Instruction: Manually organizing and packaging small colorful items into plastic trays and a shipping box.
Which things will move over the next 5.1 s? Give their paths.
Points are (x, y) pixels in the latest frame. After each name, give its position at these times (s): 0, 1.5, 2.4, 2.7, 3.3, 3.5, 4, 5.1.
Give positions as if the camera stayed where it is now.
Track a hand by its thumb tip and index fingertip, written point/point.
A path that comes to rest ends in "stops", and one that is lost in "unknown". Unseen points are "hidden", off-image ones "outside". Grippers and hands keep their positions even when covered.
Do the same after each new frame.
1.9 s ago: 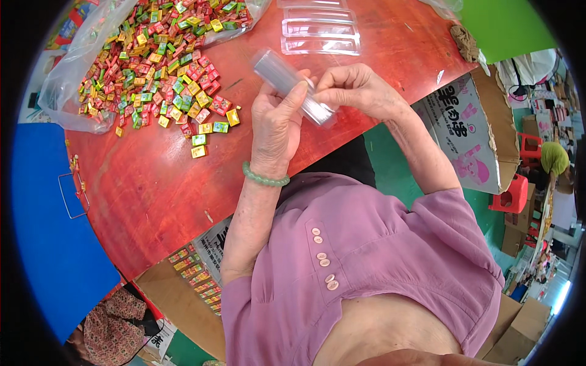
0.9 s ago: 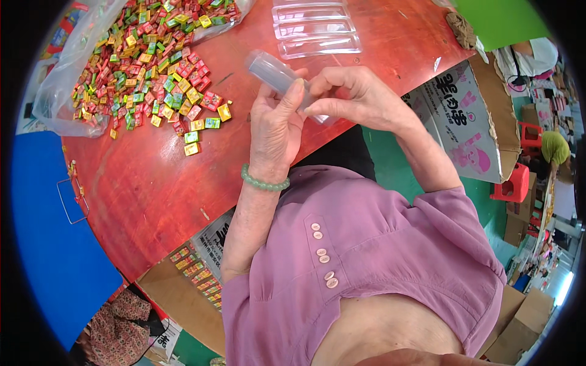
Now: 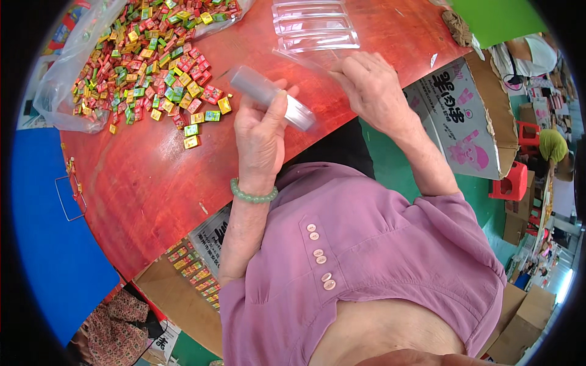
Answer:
stack of clear plastic trays: (273, 97) (291, 114) (299, 121) (299, 120) (273, 141) (277, 138) (314, 107) (342, 29)
clear plastic tray: (309, 60) (323, 53) stops
clear plastic tray: hidden (315, 72) (341, 70) stops
clear plastic tray: hidden hidden hidden hidden (326, 94) (347, 87) stops
left hand: (282, 96)/(276, 79) (297, 114)/(292, 96) (309, 127)/(304, 103) (314, 130)/(304, 104) (280, 148)/(271, 116) (283, 144)/(273, 112) (322, 113)/(312, 82) (350, 32)/(344, 16)
right hand: (337, 80)/(336, 76) (360, 84)/(347, 73) (326, 146)/(323, 145) (328, 141)/(324, 136) (362, 111)/(352, 98) (360, 132)/(351, 106) (448, 225)/(432, 215) outside

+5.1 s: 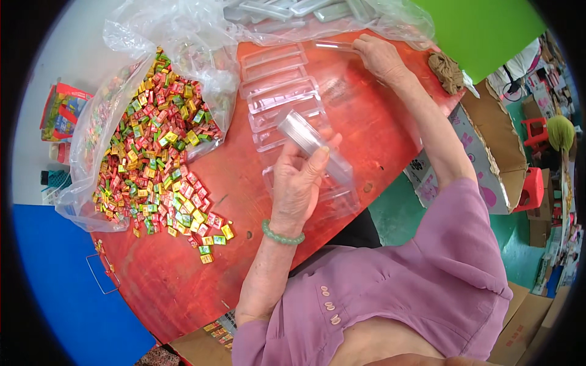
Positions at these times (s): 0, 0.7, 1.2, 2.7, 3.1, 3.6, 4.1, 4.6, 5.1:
stack of clear plastic trays: (315, 146) (301, 144) (312, 147) (309, 145) (310, 143) (308, 146) (309, 149) stops
clear plastic tray: (337, 47) (321, 48) stops
clear plastic tray: hidden hidden hidden hidden hidden (343, 71) (336, 69) (331, 74) (331, 74)
left hand: (323, 151)/(315, 128) (303, 144)/(301, 124) (318, 149)/(311, 126) (318, 147)/(310, 128) (329, 150)/(315, 130) (321, 148)/(309, 130) (321, 147)/(312, 130) (334, 153)/(321, 132) (327, 148)/(316, 130)
right hand: (357, 49)/(358, 46) (330, 94)/(329, 91) (340, 158)/(338, 157) (342, 164)/(341, 162) (346, 162)/(334, 155) (376, 75)/(367, 70) (367, 71)/(357, 65) (349, 178)/(347, 169) (385, 90)/(381, 86)

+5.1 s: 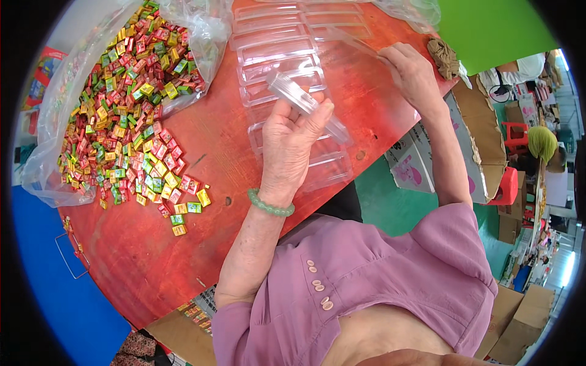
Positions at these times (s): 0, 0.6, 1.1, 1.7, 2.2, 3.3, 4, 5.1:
stack of clear plastic trays: (309, 107) (307, 107) (321, 113) (325, 117) (320, 114) (324, 115) (329, 117) (311, 110)
clear plastic tray: (353, 43) (340, 49) stops
clear plastic tray: hidden hidden hidden (341, 90) (349, 65) stops
left hand: (326, 108)/(314, 89) (322, 105)/(311, 89) (339, 116)/(322, 93) (345, 121)/(329, 97) (333, 115)/(321, 93) (344, 118)/(328, 97) (349, 121)/(330, 98) (328, 108)/(317, 92)
right hand: (386, 62)/(383, 57) (369, 64)/(367, 54) (350, 137)/(346, 134) (369, 115)/(364, 113) (382, 79)/(376, 71) (383, 100)/(380, 97) (372, 117)/(371, 103) (388, 120)/(381, 107)

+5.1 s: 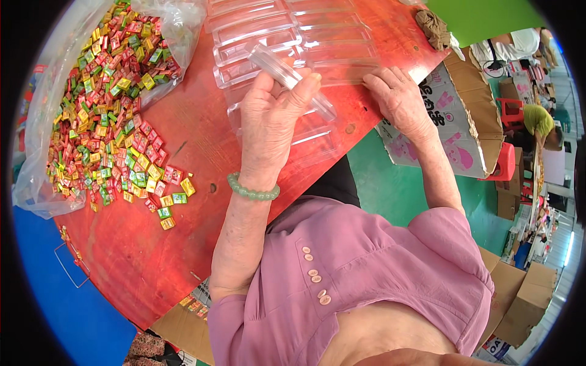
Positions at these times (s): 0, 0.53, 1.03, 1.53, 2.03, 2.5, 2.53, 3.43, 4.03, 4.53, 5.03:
stack of clear plastic trays: (293, 82) (321, 94) (330, 101) (268, 71) (292, 80) (323, 97) (326, 98) (309, 93) (296, 93) (321, 103) (319, 106)
clear plastic tray: hidden hidden (349, 105) (347, 90) (349, 88) (351, 90) (351, 90) (355, 93) stops
left hand: (311, 79)/(299, 64) (348, 103)/(327, 78) (356, 116)/(341, 83) (282, 64)/(279, 57) (295, 71)/(300, 61) (343, 110)/(332, 77) (344, 113)/(333, 79) (317, 104)/(314, 77) (311, 101)/(295, 69) (341, 125)/(331, 83) (332, 114)/(325, 86)
right hand: (379, 92)/(370, 79) (345, 136)/(343, 119) (370, 118)/(370, 118) (389, 114)/(377, 98) (390, 112)/(379, 94) (346, 146)/(346, 139) (348, 147)/(346, 142) (391, 9)/(387, 4) (335, 112)/(331, 94) (345, 135)/(338, 131) (402, 35)/(399, 28)

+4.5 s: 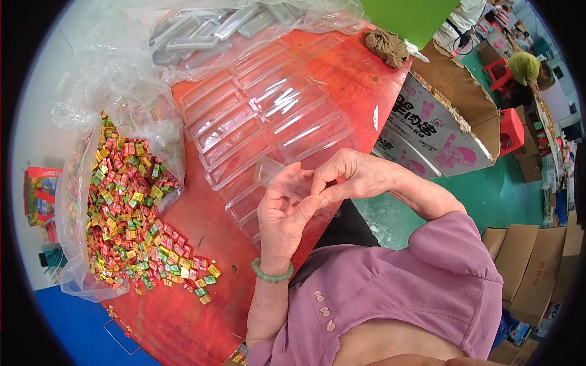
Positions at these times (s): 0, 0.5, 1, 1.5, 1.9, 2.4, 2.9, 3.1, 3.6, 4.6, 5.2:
stack of clear plastic trays: (293, 186) (294, 187) (289, 187) (287, 189) (289, 184) (270, 177) (281, 182) hidden hidden hidden hidden
clear plastic tray: (318, 48) (318, 48) (318, 48) (310, 45) (303, 41) (306, 42) (311, 43) stops
clear plastic tray: hidden (321, 69) (322, 60) hidden hidden hidden (320, 53) stops
clear plastic tray: hidden hidden hidden hidden hidden hidden hidden (299, 122) (330, 66) (325, 60) (325, 60)
left hand: (315, 199)/(297, 164) (305, 192)/(295, 165) (303, 192)/(293, 166) (298, 193)/(290, 167) (296, 189)/(292, 166) (276, 175)/(277, 159) (287, 178)/(278, 156) (286, 180)/(274, 157) (293, 184)/(292, 167) (287, 187)/(289, 173) (251, 178)/(240, 154)
right hand: (320, 207)/(315, 203) (355, 74)/(349, 69) (351, 62)/(340, 54) (314, 59)/(312, 43) (309, 53)/(307, 38) (303, 111)/(300, 106) (305, 187)/(309, 177) (325, 136)/(327, 129) (361, 71)/(352, 66) (285, 14)/(292, 10) (273, 119)/(265, 121)

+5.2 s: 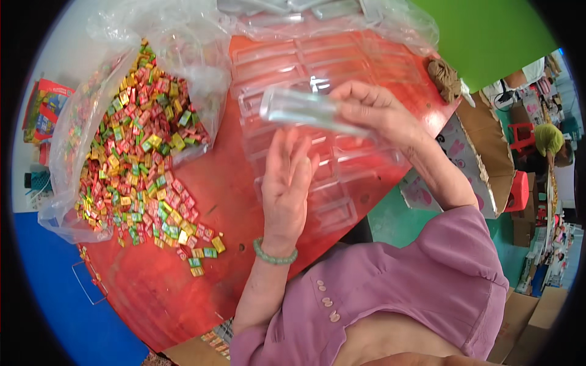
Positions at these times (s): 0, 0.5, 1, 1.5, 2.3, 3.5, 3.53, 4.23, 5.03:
thick stack of clear plastic trays: (313, 112) (302, 160) (308, 166) (303, 167) (296, 175) (327, 194) (327, 194) (325, 185) (345, 187)
clear plastic tray: hidden hidden hidden (368, 45) (385, 56) (364, 184) (362, 184) (376, 150) (397, 94)
left hand: (297, 160)/(288, 131) (303, 168)/(294, 133) (308, 174)/(303, 141) (299, 175)/(299, 146) (287, 176)/(302, 146) (342, 178)/(352, 173) (339, 176)/(352, 172) (338, 171)/(344, 156) (338, 178)/(343, 150)
right hand: (339, 109)/(327, 108) (345, 162)/(333, 142) (379, 42)/(389, 50) (359, 26)/(361, 21) (388, 19)/(388, 21) (376, 214)/(363, 206) (375, 212)/(365, 204) (392, 159)/(395, 161) (406, 104)/(404, 97)

